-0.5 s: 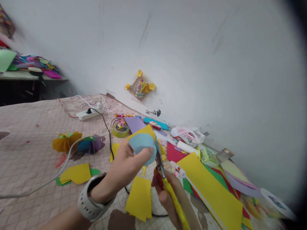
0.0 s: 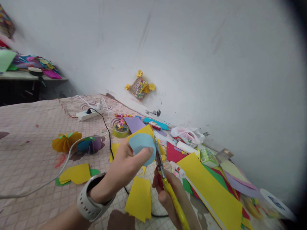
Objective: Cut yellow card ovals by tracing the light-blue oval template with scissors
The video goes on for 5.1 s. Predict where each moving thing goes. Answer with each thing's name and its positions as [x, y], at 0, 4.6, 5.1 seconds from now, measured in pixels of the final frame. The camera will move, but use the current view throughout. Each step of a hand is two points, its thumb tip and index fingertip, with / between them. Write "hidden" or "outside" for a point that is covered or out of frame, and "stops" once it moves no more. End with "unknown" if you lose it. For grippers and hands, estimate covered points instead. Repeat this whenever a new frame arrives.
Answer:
left hand: [153, 146]/[148, 154] [153, 147]/[144, 160] [154, 147]/[146, 159]

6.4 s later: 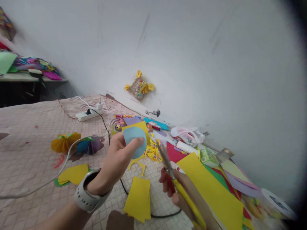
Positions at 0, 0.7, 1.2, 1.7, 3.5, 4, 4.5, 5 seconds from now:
scissors with yellow and red handles: [172, 177] [197, 164] hidden hidden hidden [164, 175] stops
light-blue oval template: [135, 142] [164, 175] [134, 139] [141, 146] [145, 151] [145, 151] [145, 151] [142, 151]
small yellow card with a rounded edge: [141, 129] [171, 171] [140, 129] [147, 136] [148, 139] [148, 139] [147, 138] [144, 137]
left hand: [144, 139]/[141, 146] [171, 172]/[169, 182] [138, 132]/[140, 135] [145, 139]/[144, 147] [151, 145]/[150, 155] [151, 145]/[150, 154] [151, 145]/[149, 153] [150, 145]/[147, 151]
right hand: [169, 197]/[161, 185] [172, 167]/[172, 166] unknown

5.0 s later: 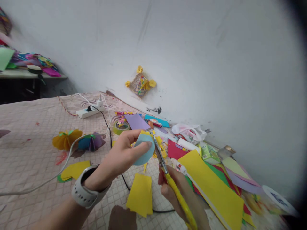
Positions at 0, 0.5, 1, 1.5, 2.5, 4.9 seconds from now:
scissors with yellow and red handles: [166, 172] [165, 173] [164, 174] [164, 174] [202, 165] hidden
light-blue oval template: [144, 149] [141, 149] [140, 149] [139, 149] [151, 159] [144, 144]
small yellow card with a rounded edge: [146, 135] [144, 135] [143, 134] [143, 134] hidden [154, 137]
left hand: [153, 142]/[149, 149] [150, 144]/[148, 150] [148, 145]/[145, 151] [148, 145]/[145, 151] [160, 157]/[156, 162] [155, 142]/[149, 151]
right hand: [158, 185]/[161, 186] [156, 186]/[161, 188] [156, 186]/[161, 188] [156, 188]/[162, 188] [183, 175]/[183, 174] unknown

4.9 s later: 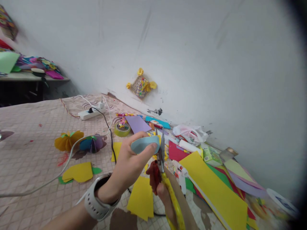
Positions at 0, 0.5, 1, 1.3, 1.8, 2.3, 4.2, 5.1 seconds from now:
small yellow card with a rounded edge: [155, 139] [156, 139] [156, 139] [155, 139] [155, 139] [155, 139] [151, 159] [150, 160]
left hand: [156, 143]/[150, 152] [157, 143]/[150, 153] [157, 143]/[149, 153] [156, 143]/[149, 153] [157, 143]/[150, 153] [157, 143]/[152, 152] [156, 150]/[150, 155] [156, 150]/[151, 155]

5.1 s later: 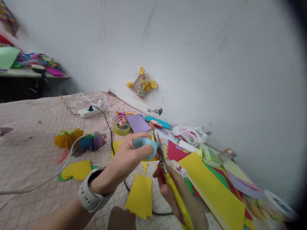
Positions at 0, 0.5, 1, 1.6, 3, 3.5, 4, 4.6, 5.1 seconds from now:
scissors with yellow and red handles: [166, 172] [166, 172] [166, 172] [167, 172] [166, 168] [159, 201] [170, 225] outside outside
light-blue oval template: [145, 148] [145, 147] [146, 147] [146, 147] [98, 177] [82, 176] stops
rectangular yellow card: [140, 195] [140, 195] [140, 195] [140, 195] [140, 195] [140, 195] [142, 193] [141, 192] [148, 185]
left hand: [157, 149]/[151, 154] [156, 149]/[150, 154] [157, 150]/[152, 155] [157, 150]/[152, 156] [106, 170]/[96, 179] [121, 194]/[122, 182] [131, 209]/[135, 200] [129, 207]/[130, 203] [142, 172]/[135, 175]
right hand: [159, 184]/[158, 180] [161, 184]/[157, 180] [161, 184]/[158, 182] [160, 183]/[159, 184] [150, 168]/[155, 169] [152, 198]/[157, 201] [165, 215]/[173, 222] [143, 212]/[140, 210] [159, 173]/[157, 177]

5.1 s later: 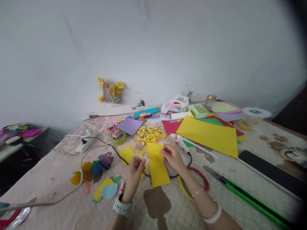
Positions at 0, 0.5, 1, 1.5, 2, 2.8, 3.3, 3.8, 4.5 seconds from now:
rectangular yellow card: [158, 164] [158, 153] [155, 157] [155, 158] [156, 158] [161, 145] [164, 146] [160, 145] [160, 144]
left hand: [148, 160]/[145, 164] [160, 153]/[159, 152] [158, 154]/[159, 153] [157, 154]/[159, 154] [157, 154]/[159, 152] [161, 145]/[161, 147] [161, 140]/[161, 148] [153, 139]/[154, 147] [154, 138]/[154, 146]
right hand: [160, 152]/[161, 155] [163, 153]/[165, 158] [161, 157]/[165, 163] [161, 156]/[167, 162] [162, 157]/[166, 162] [168, 141]/[171, 145] [169, 137]/[169, 139] [165, 139]/[166, 147] [166, 139]/[162, 143]

